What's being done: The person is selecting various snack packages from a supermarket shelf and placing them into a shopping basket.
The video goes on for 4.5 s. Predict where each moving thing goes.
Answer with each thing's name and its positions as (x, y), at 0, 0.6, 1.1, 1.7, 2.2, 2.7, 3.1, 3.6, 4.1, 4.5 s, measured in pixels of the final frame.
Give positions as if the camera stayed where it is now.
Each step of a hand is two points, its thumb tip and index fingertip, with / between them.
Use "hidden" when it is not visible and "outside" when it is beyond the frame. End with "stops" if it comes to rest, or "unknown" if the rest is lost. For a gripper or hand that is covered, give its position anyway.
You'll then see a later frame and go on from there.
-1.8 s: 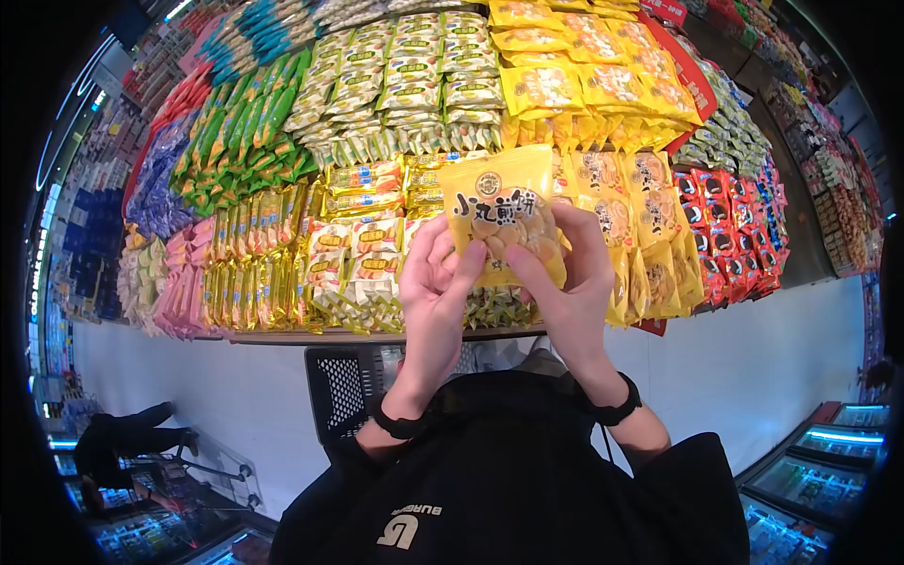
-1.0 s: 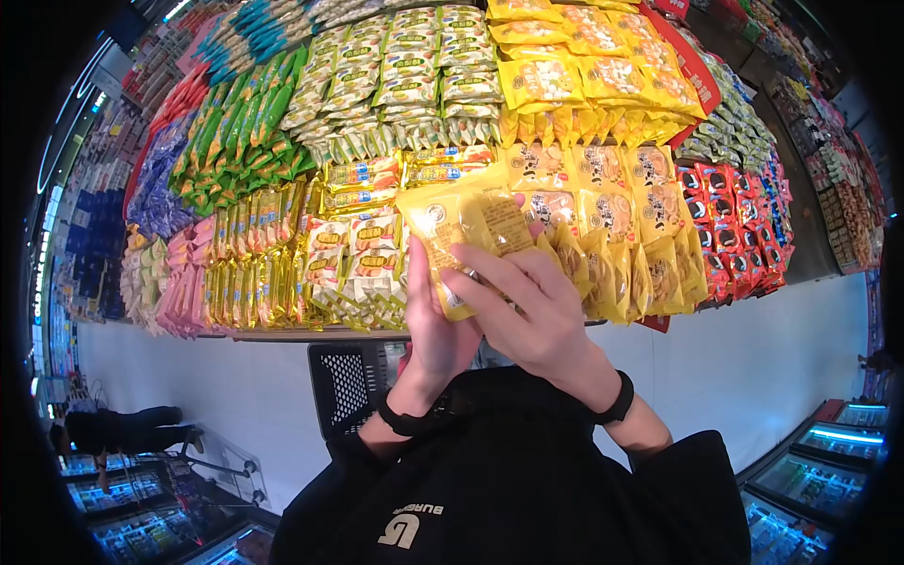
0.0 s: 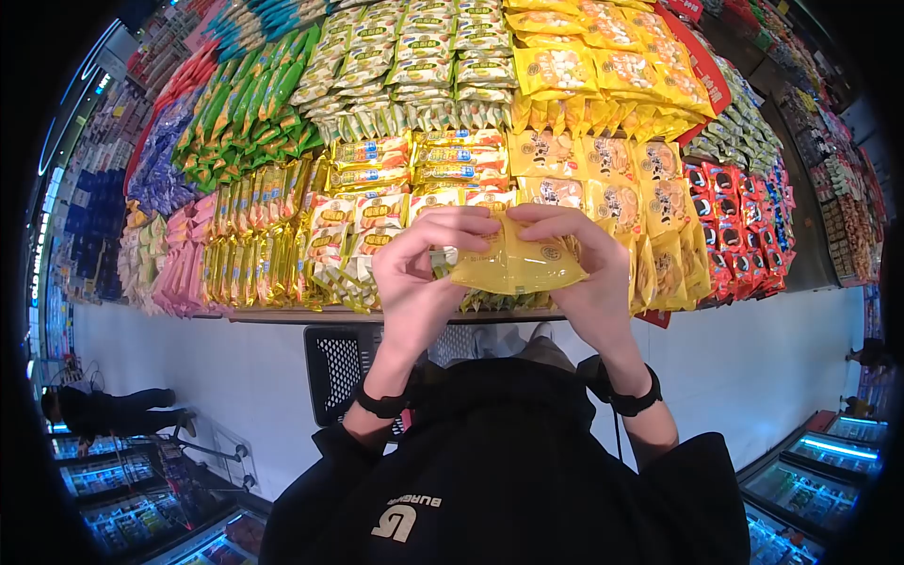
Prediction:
yellow cracker packet: (517, 257) (515, 246) (495, 245) (518, 250) (523, 249) (505, 262) (510, 257) (512, 238) (509, 263) (510, 260)
left hand: (489, 271)/(481, 246) (493, 267)/(475, 231) (491, 244)/(457, 190) (499, 250)/(499, 222) (517, 275)/(495, 227) (467, 238)/(468, 224) (452, 223)/(454, 227) (491, 252)/(482, 216) (475, 274)/(481, 255) (476, 269)/(482, 239)
right hand: (524, 265)/(525, 234) (518, 267)/(525, 233) (559, 257)/(541, 224) (523, 257)/(529, 234) (548, 237)/(546, 230) (544, 227)/(538, 235) (566, 225)/(563, 251) (528, 256)/(535, 217) (528, 276)/(529, 261) (525, 278)/(532, 242)

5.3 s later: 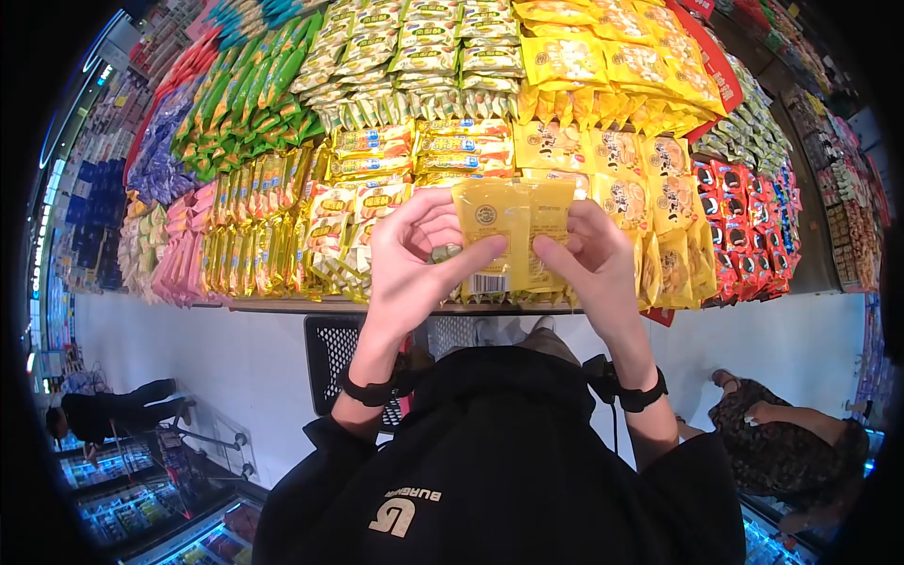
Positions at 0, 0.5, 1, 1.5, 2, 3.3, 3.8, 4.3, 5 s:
yellow cracker packet: (516, 236) (551, 238) (539, 191) (618, 158) stops
left hand: (497, 251)/(479, 195) (484, 207)/(499, 197) (551, 189)/(542, 159) (646, 155)/(617, 120) (631, 186)/(637, 146) (610, 175)/(617, 150) (622, 168)/(621, 155) (618, 173)/(626, 157) (549, 280)/(527, 284)
right hand: (535, 245)/(544, 211) (568, 263)/(564, 232) (663, 264)/(668, 216) (666, 160)/(660, 149) (648, 160)/(645, 151) (655, 179)/(642, 148) (651, 169)/(645, 157) (639, 169)/(640, 157) (660, 252)/(655, 235)

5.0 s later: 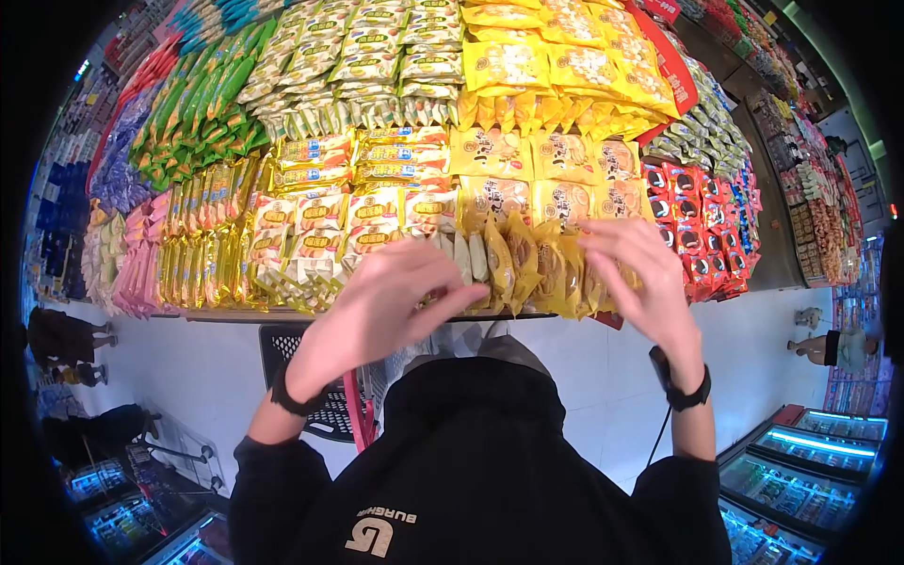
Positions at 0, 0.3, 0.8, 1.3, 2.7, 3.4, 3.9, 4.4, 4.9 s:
black shopping basket with pink handle: (325, 393) (325, 393) (327, 383) (343, 398) (314, 432) (312, 426) (317, 394) (337, 382) (337, 382)
teal ivo snack pouch: hidden hidden hidden hidden hidden hidden hidden (344, 367) (363, 364)
left hand: (472, 292)/(451, 297) (405, 388)/(372, 397) (363, 423)/(346, 415) (373, 421)/(360, 419) (390, 497)/(385, 476) (393, 492)/(389, 476) (327, 434)/(326, 430) (359, 371)/(363, 367) (359, 369)/(354, 369)
right hand: (595, 260)/(589, 242) (508, 360)/(497, 350) (526, 415)/(519, 410) (481, 473)/(472, 464) (388, 442)/(409, 447) (362, 451)/(378, 455) (336, 375)/(336, 372) (369, 359)/(370, 358) (377, 360)/(383, 357)

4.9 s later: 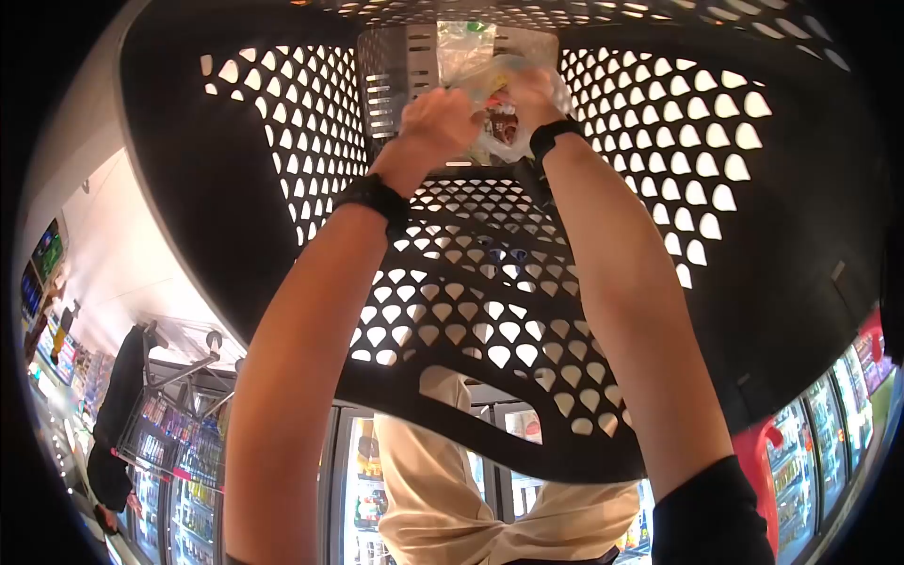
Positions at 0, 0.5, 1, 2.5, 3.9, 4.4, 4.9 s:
teal ivo snack pouch: (480, 102) (509, 132) hidden hidden hidden hidden hidden
clear plastic bag of snacks: (506, 110) (514, 162) hidden hidden hidden hidden hidden
left hand: (483, 118)/(461, 120) (492, 186)/(461, 180) unknown
right hand: (499, 89)/(509, 84) (557, 160)/(563, 163) outside unknown

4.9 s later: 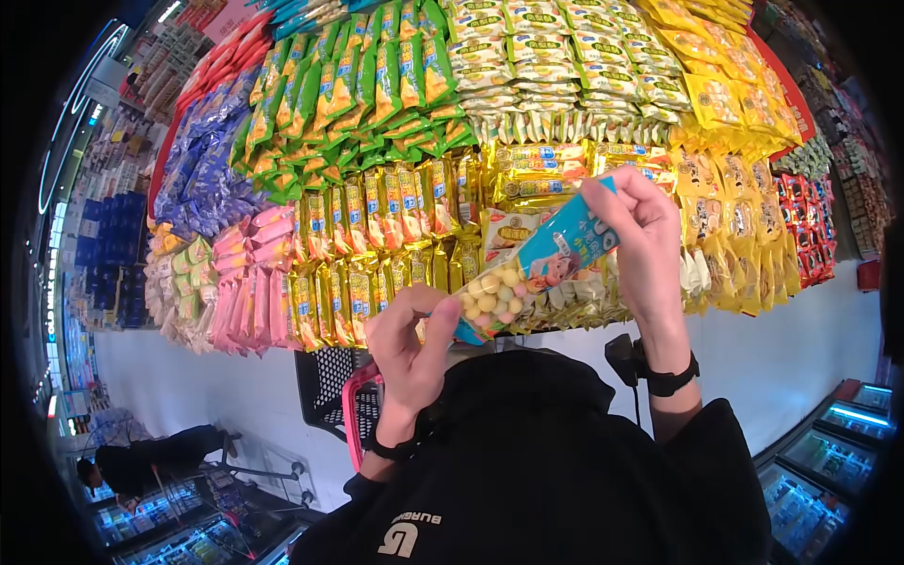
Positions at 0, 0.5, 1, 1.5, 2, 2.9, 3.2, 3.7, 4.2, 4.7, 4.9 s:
teal ivo snack pouch: (534, 263) (510, 230) (500, 221) (506, 212) (493, 225) (475, 214) (497, 217) (456, 237) (492, 257) (488, 257) (494, 268)
left hand: (451, 302)/(449, 311) (519, 281)/(501, 249) (498, 247)/(494, 250) (502, 250)/(507, 222) (488, 259)/(489, 229) (488, 261)/(462, 218) (494, 266)/(472, 222) (475, 264)/(449, 232) (466, 270)/(448, 243) (476, 278)/(454, 252) (482, 284)/(466, 257)
right hand: (583, 187)/(583, 197) (534, 185)/(532, 178) (516, 234)/(516, 193) (518, 229)/(522, 171) (514, 225)/(518, 172) (498, 260)/(499, 217) (513, 247)/(506, 201) (505, 268)/(504, 225) (526, 261)/(529, 223) (537, 257)/(541, 213) (540, 275)/(543, 233)

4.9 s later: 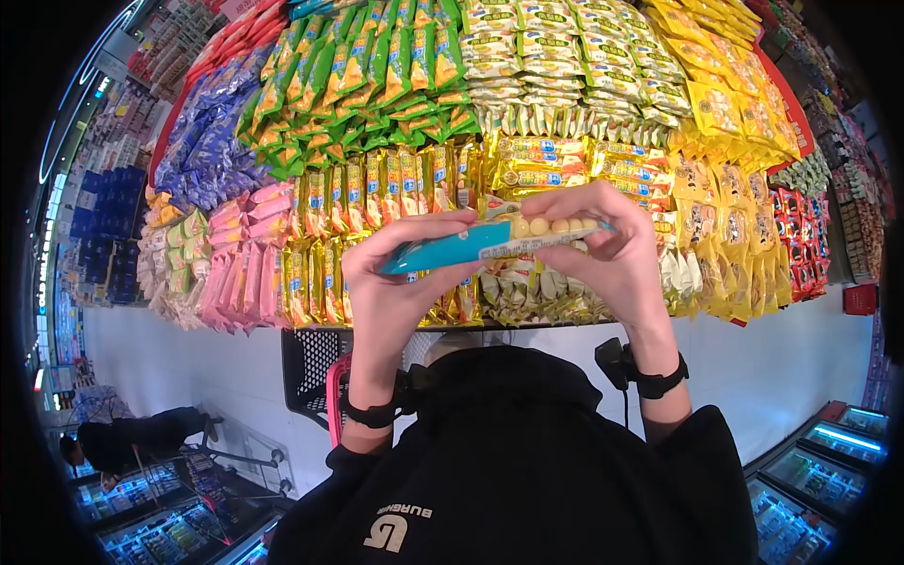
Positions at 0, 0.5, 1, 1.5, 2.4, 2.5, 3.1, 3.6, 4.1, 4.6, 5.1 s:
teal ivo snack pouch: (492, 242) (490, 238) (487, 230) (478, 233) (477, 223) (476, 224) (482, 252) (475, 267) (325, 149) outside outside
left hand: (478, 258)/(465, 229) (461, 236)/(455, 208) (461, 247)/(431, 178) (460, 229)/(438, 195) (482, 247)/(476, 213) (484, 249)/(475, 216) (466, 258)/(463, 239) (417, 275)/(422, 266) (266, 171)/(278, 185) (242, 11)/(255, 22) outside
right hand: (536, 252)/(541, 210) (534, 240)/(549, 187) (533, 257)/(541, 214) (516, 270)/(524, 248) (504, 269)/(513, 234) (503, 271)/(514, 232) (523, 267)/(539, 229) (534, 287)/(530, 239) (430, 146)/(377, 90) outside outside

